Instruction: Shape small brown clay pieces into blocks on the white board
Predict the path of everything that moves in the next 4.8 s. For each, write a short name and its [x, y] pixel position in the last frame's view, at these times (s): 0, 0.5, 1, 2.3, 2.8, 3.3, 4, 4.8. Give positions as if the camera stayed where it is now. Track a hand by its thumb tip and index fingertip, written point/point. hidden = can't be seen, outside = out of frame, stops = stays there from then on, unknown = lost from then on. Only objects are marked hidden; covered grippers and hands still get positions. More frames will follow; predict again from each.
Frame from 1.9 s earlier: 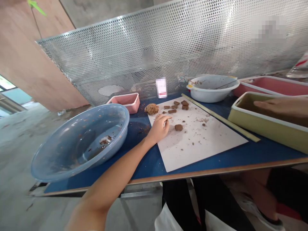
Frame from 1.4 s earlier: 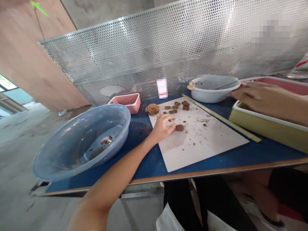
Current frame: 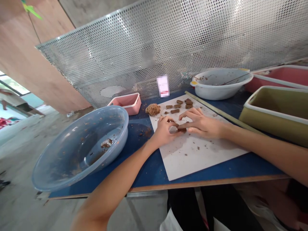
right hand: [187, 131]/[178, 131] [187, 132]/[179, 131] [189, 128]/[187, 132] [191, 131]/[187, 133] [190, 130]/[185, 133] [188, 134]/[179, 132] [185, 132]/[176, 130] [182, 131]/[182, 126]

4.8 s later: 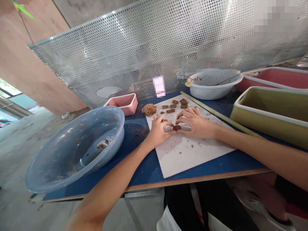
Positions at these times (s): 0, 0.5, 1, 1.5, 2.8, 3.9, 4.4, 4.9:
left hand: [178, 132]/[174, 127] [164, 135]/[172, 131] [163, 137]/[173, 131] [163, 132]/[171, 127] [176, 133]/[175, 126] stops
right hand: [177, 131]/[177, 126] [176, 131]/[178, 127] [177, 130]/[178, 127] [179, 131]/[176, 126] [185, 130]/[179, 132] [184, 131]/[177, 131] [182, 132]/[174, 131] [180, 130]/[177, 128]

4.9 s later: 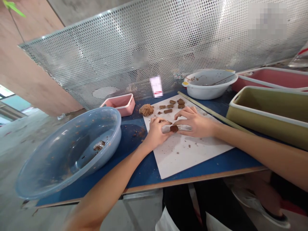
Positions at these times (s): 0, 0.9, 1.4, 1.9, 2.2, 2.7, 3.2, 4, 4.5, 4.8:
small brown clay block: [174, 129] [174, 129] [174, 129] [174, 128] [174, 128] [174, 128] [173, 128] [175, 126] [177, 121] [178, 122]
left hand: [174, 132]/[172, 125] [162, 134]/[171, 131] [162, 133]/[169, 129] [166, 139]/[173, 130] [166, 137]/[172, 131] [165, 139]/[172, 130] [163, 134]/[171, 126] [159, 128]/[166, 123] [159, 129]/[167, 125] [161, 127]/[168, 124]
right hand: [177, 131]/[175, 128] [174, 130]/[175, 128] [174, 130]/[174, 128] [174, 130]/[175, 128] [174, 130]/[175, 129] [174, 129]/[174, 128] [173, 130]/[173, 126] [174, 129]/[176, 127] [179, 120]/[176, 124] [179, 119]/[176, 124]

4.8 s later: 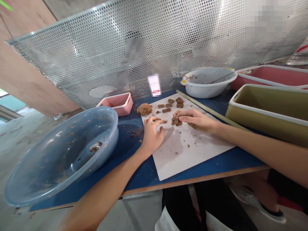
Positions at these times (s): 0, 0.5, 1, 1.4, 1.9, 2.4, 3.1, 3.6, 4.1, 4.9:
small brown clay block: [177, 121] [177, 124] [177, 127] [177, 128] [177, 128] [177, 128] [176, 129] [177, 128] [175, 124] [175, 123]
left hand: [160, 127]/[166, 124] [176, 132]/[172, 120] [176, 132]/[173, 123] [176, 133]/[173, 125] [176, 132]/[174, 125] [177, 133]/[174, 124] [178, 135]/[174, 126] [179, 138]/[175, 123] [180, 135]/[171, 121] [174, 128]/[169, 116]
right hand: [178, 119]/[175, 124] [178, 122]/[175, 127] [179, 125]/[176, 130] [178, 126]/[176, 131] [179, 127]/[175, 131] [179, 126]/[176, 131] [178, 126]/[176, 132] [179, 127]/[176, 131] [177, 125]/[173, 125] [175, 129]/[173, 122]

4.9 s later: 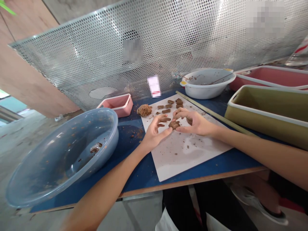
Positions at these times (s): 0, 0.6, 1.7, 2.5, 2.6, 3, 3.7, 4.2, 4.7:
small brown clay block: [174, 124] [176, 129] [175, 129] [169, 130] [169, 130] [170, 134] [172, 133] [170, 131] [169, 131]
left hand: [173, 129]/[168, 117] [172, 132]/[174, 121] [172, 132]/[174, 121] [174, 136]/[169, 120] [172, 136]/[169, 121] [172, 140]/[173, 125] [174, 140]/[173, 125] [172, 138]/[169, 121] [172, 138]/[168, 121]
right hand: [174, 130]/[173, 123] [175, 135]/[173, 125] [174, 135]/[173, 125] [179, 131]/[174, 122] [179, 126]/[173, 120] unknown

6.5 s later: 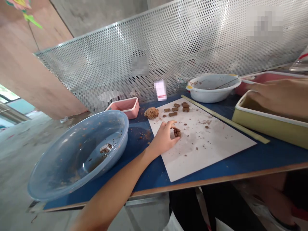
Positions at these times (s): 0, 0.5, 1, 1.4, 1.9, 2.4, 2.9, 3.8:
small brown clay block: [177, 132] [176, 131] [176, 132] [175, 131] [176, 131] [175, 131] [177, 131] [172, 121]
left hand: [179, 138]/[178, 123] [177, 137]/[179, 123] [180, 138]/[178, 123] [180, 138]/[179, 122] [179, 138]/[178, 122] [181, 137]/[177, 122] [183, 135]/[176, 121] [169, 117]/[170, 119]

